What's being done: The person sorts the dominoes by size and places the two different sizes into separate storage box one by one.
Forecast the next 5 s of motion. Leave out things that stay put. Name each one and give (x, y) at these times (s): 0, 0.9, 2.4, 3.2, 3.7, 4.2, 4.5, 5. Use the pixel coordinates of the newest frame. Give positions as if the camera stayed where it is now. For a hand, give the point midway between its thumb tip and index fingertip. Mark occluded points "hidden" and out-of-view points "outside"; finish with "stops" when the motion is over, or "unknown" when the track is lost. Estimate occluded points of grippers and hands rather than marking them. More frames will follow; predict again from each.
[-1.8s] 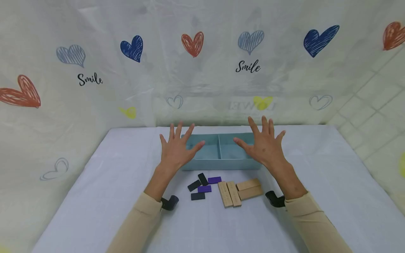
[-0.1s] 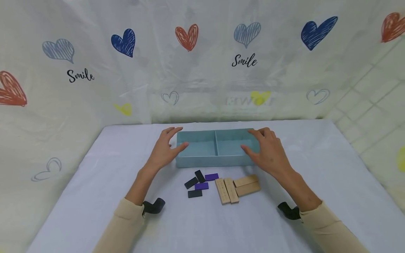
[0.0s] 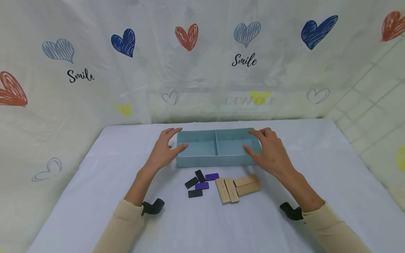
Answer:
left hand: (190, 137) (186, 144) stops
right hand: (252, 140) (255, 151) (256, 172) (255, 181) (254, 181) (254, 181) (254, 181) (254, 178)

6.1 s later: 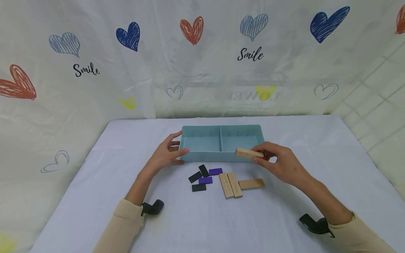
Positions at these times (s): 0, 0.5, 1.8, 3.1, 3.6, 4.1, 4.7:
light wooden block: (249, 154) (250, 148) (251, 138) (248, 130) (245, 130) stops
right hand: (259, 158) (260, 152) (259, 140) (257, 132) (255, 130) (256, 128) (254, 131)

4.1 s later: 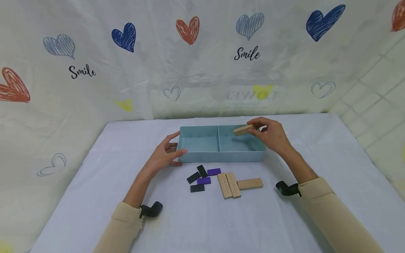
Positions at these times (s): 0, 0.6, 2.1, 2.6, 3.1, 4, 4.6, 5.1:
light wooden block: (244, 129) (243, 131) (243, 140) stops
right hand: (253, 127) (252, 130) (254, 128) (254, 130) (254, 137) (255, 151) (255, 160) (255, 168)

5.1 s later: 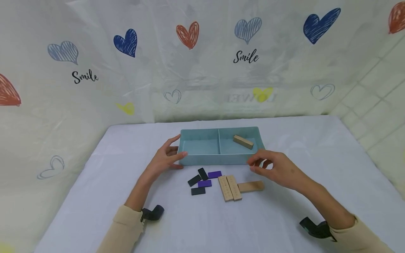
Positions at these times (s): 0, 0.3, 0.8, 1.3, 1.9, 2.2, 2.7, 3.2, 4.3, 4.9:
light wooden block: (251, 186) (251, 186) (251, 186) (251, 186) (250, 186) (250, 186) (250, 183) (248, 175) (249, 160) (250, 154)
right hand: (255, 169) (255, 173) (257, 178) (256, 182) (254, 188) (253, 189) (253, 185) (252, 177) (253, 162) (254, 155)

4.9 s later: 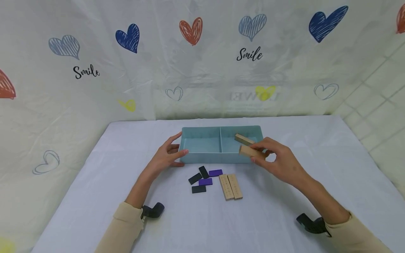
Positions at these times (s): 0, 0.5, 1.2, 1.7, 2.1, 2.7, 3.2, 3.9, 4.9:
light wooden block: (252, 153) (252, 147) (252, 141) (251, 136) (250, 134) (249, 132) (248, 132) (248, 135) (248, 135)
right hand: (256, 154) (256, 149) (255, 142) (254, 137) (254, 134) (254, 133) (254, 133) (254, 134) (249, 140)

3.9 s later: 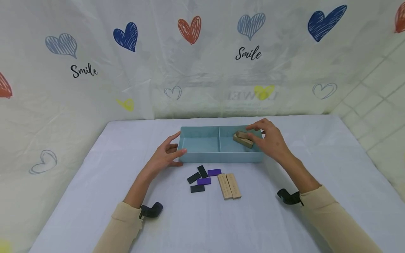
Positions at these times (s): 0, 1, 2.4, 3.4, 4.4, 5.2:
right hand: (253, 133) (248, 139) (242, 154) (239, 165) (236, 177) (234, 187)

